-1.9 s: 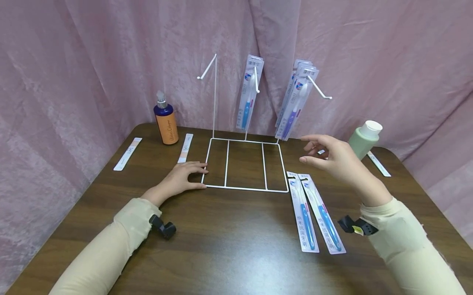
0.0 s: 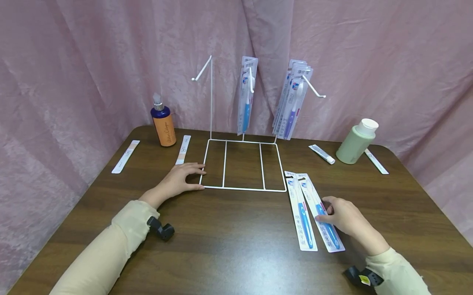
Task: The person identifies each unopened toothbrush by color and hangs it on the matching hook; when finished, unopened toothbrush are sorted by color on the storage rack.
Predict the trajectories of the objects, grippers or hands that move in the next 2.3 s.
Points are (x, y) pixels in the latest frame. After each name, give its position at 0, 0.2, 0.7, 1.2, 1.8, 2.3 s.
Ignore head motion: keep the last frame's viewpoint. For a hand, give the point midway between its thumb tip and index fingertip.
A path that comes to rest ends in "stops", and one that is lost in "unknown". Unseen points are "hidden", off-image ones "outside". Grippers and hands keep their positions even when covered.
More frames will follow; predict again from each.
packaged blue toothbrush: (320, 211) (321, 211) (324, 210) (330, 197) (320, 174) hidden
right hand: (317, 210) (317, 210) (320, 209) (327, 196) (319, 177) unknown

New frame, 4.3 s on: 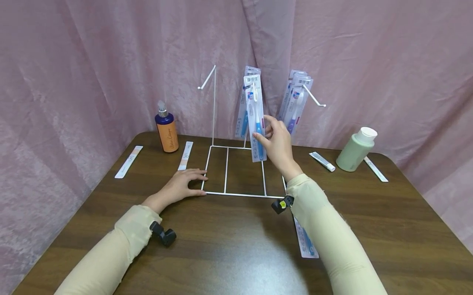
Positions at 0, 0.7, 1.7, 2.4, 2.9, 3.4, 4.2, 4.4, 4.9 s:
packaged blue toothbrush: (256, 119) (251, 111) (248, 108) stops
packaged blue toothbrush: (304, 234) (304, 234) (304, 234) (304, 234) (304, 234) (304, 234) (300, 215) (302, 214) (308, 208)
right hand: (256, 126) (250, 120) (264, 125) (285, 151) (297, 176) (298, 200) (297, 208) (299, 206) (306, 199)

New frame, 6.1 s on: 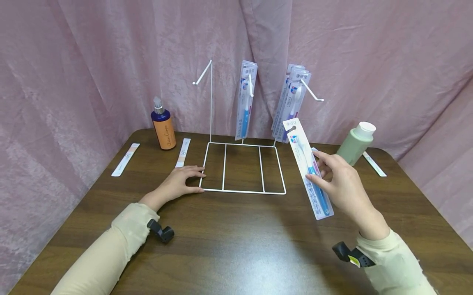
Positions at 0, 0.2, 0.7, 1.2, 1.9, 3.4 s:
packaged blue toothbrush: (309, 169) (307, 160) (290, 139) (272, 132) (259, 130) (248, 109)
right hand: (307, 163) (306, 156) (291, 139) (273, 134) (260, 132) (248, 112)

